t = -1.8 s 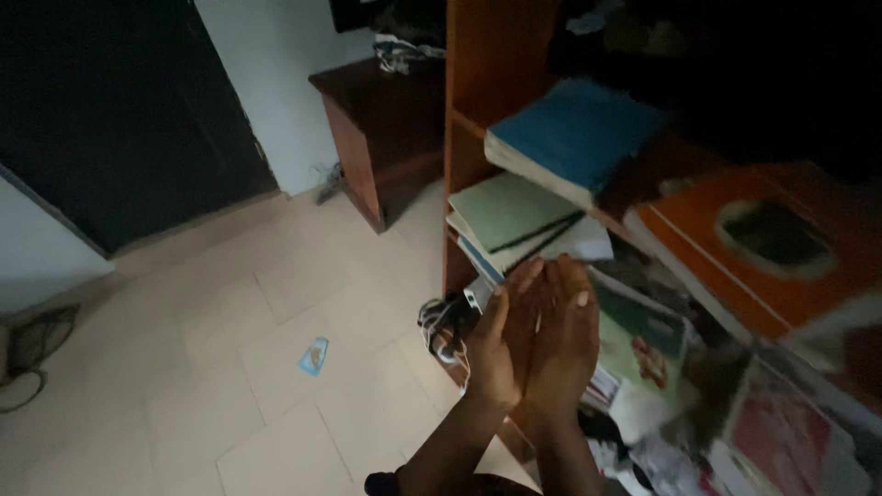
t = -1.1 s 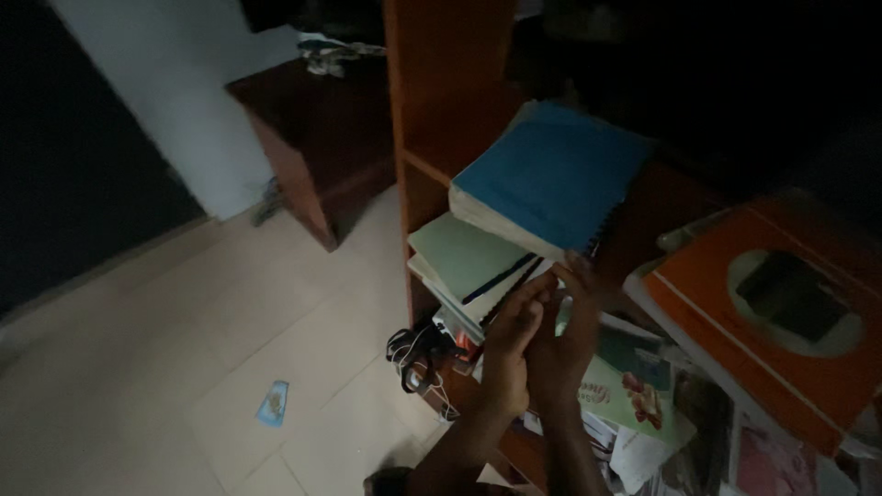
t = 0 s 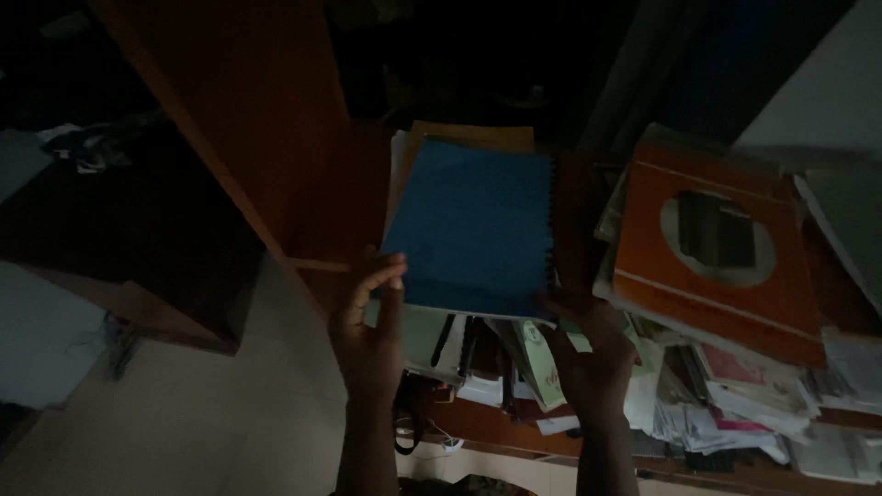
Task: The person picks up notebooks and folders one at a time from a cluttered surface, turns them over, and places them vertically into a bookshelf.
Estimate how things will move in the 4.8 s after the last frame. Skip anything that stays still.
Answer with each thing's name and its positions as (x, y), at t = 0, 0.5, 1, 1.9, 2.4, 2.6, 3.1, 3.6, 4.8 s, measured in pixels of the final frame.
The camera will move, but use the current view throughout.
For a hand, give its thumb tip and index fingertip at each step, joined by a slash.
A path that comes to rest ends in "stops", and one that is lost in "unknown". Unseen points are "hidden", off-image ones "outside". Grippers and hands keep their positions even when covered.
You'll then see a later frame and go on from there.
blue spiral-bound notebook with pale back: (474, 229) (470, 259) (459, 296) (621, 475) outside outside outside outside outside
left hand: (395, 279)/(402, 270) (380, 296)/(364, 279) (363, 328)/(349, 321) (484, 390)/(491, 363) outside outside outside outside outside
right hand: (542, 327)/(549, 298) (520, 377)/(534, 349) (530, 364)/(526, 326) outside outside outside outside outside outside

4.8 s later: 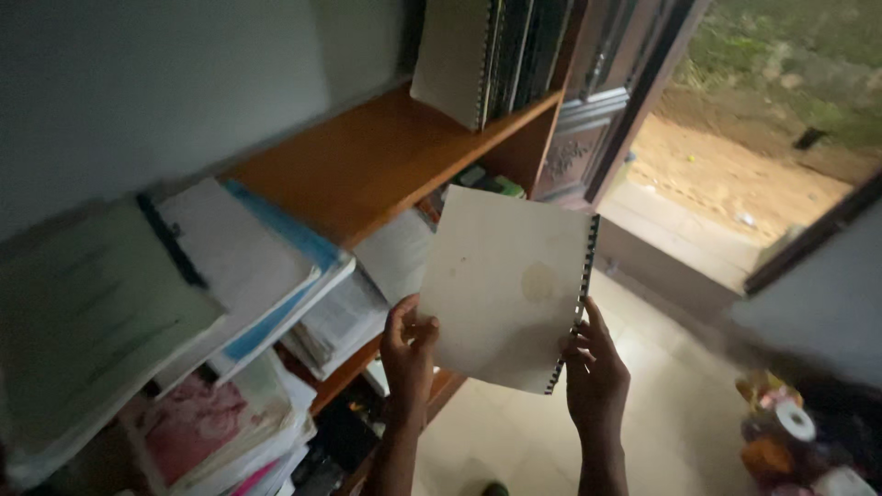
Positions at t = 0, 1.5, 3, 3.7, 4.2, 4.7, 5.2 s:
blue spiral-bound notebook with pale back: (507, 287) (420, 17) (430, 14) (442, 19) (445, 38) (445, 38) hidden
left hand: (436, 321)/(419, 298) (373, 23)/(376, 57) (395, 43)/(391, 39) (433, 73)/(414, 65) (468, 159)/(474, 148) (470, 272)/(471, 243) (341, 467)/(340, 394)
right hand: (567, 346)/(587, 298) (471, 56)/(484, 13) (450, 103)/(459, 59) (460, 116)/(475, 84) (507, 151)/(492, 142) (523, 244)/(486, 233) (416, 385)/(363, 364)

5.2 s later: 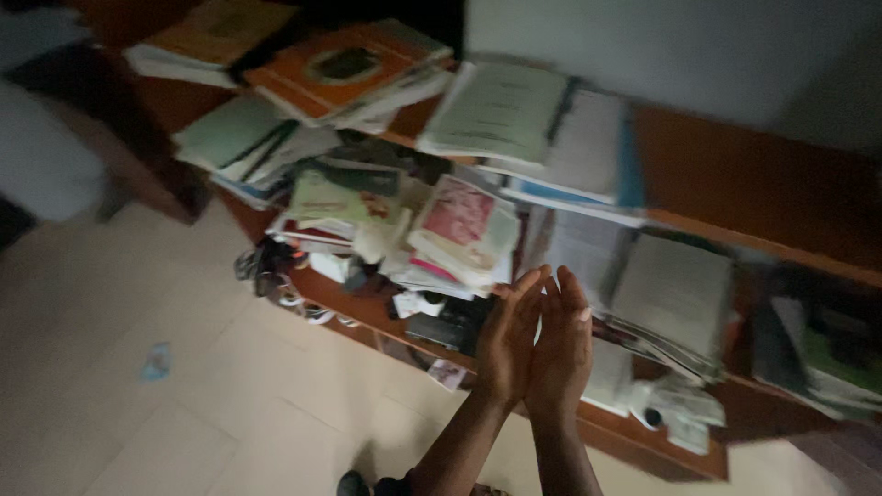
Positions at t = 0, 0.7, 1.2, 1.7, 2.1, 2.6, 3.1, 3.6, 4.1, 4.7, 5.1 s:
yellow Legal Methods book: (227, 28) (227, 28) (227, 28) (227, 28) (227, 28) (227, 28) (227, 28) (226, 31) (222, 31) (223, 34) (211, 34)
left hand: (500, 293)/(539, 271) (217, 261)/(268, 233) (136, 214)/(177, 191) (106, 118)/(142, 103) (126, 81)/(157, 72) (140, 35)/(176, 35) (134, 15)/(159, 17) (139, 30)/(136, 17) (125, 25)/(133, 23) (122, 14)/(128, 11) (114, 15)/(112, 8)
right hand: (586, 311)/(569, 274) (303, 257)/(307, 230) (195, 196)/(203, 182) (140, 89)/(147, 87) (146, 56)/(162, 60) (158, 26)/(181, 25) (137, 14)/(152, 6) (152, 47)/(168, 20) (145, 52)/(165, 22) (147, 59)/(172, 38) (130, 52)/(150, 27)

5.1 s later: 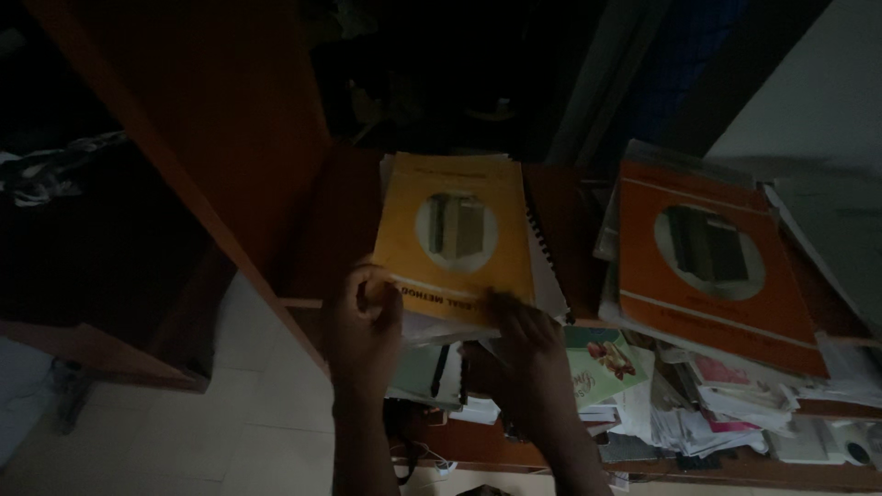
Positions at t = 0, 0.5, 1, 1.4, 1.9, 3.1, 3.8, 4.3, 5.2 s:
yellow Legal Methods book: (455, 237) (416, 291) (395, 311) (391, 336) (455, 360) outside outside outside outside
left hand: (399, 285)/(386, 271) (310, 318)/(287, 302) (270, 299)/(275, 272) (262, 317)/(276, 294) (376, 336)/(396, 293) outside outside outside outside
right hand: (466, 350)/(491, 300) (481, 352)/(472, 321) (440, 378)/(447, 353) (470, 370)/(471, 344) (606, 464)/(603, 447) outside outside outside outside

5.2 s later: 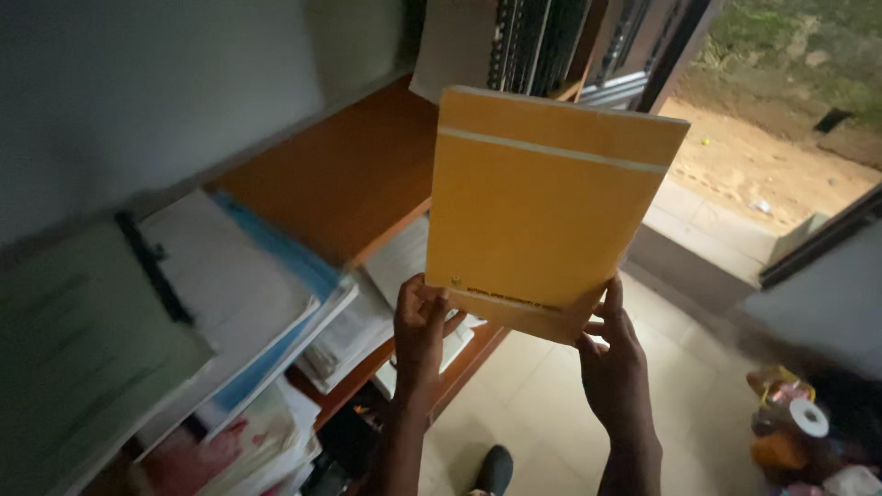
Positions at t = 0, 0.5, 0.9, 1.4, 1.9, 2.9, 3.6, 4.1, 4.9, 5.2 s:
yellow Legal Methods book: (540, 214) (551, 127) (546, 73) (475, 27) (434, 15) (442, 11) (448, 7) (447, 8) (441, 7) (435, 18)
left hand: (444, 289)/(435, 274) (455, 214)/(434, 203) (447, 162)/(433, 159) (395, 98)/(386, 92) (371, 89)/(370, 85) (391, 79)/(386, 74) (398, 83)/(391, 74) (400, 87)/(392, 75) (403, 94)/(392, 78) (408, 92)/(390, 75)
right hand: (578, 335)/(616, 269) (574, 247)/(613, 187) (562, 197)/(600, 143) (519, 149)/(543, 87) (484, 106)/(498, 55) (474, 97)/(478, 53) (472, 94)/(476, 51) (469, 98)/(470, 58) (461, 95)/(476, 56) (449, 96)/(467, 61)

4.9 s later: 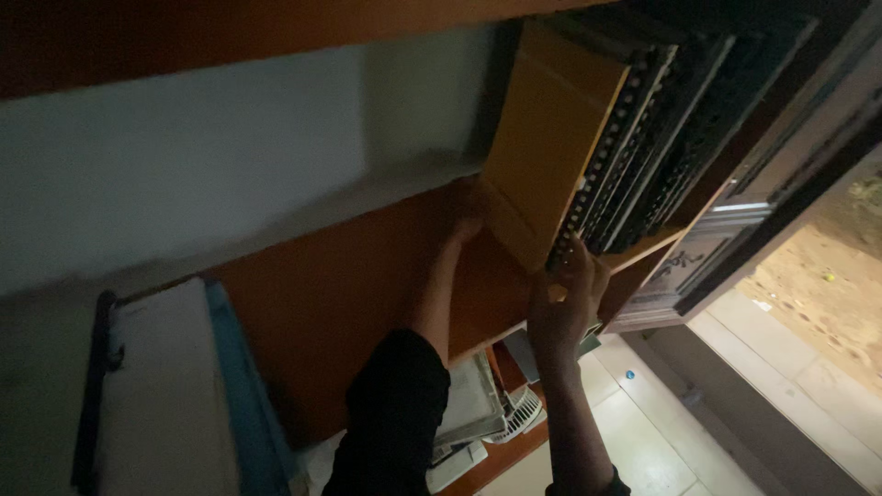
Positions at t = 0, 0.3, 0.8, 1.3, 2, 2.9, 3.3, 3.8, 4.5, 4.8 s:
left hand: (485, 205)/(478, 182) (489, 209)/(477, 183) (521, 315)/(535, 287) (511, 455)/(520, 399) outside outside unknown
right hand: (544, 267)/(575, 235) (527, 272)/(560, 241) (563, 324)/(560, 293) (575, 439)/(547, 395) outside outside unknown

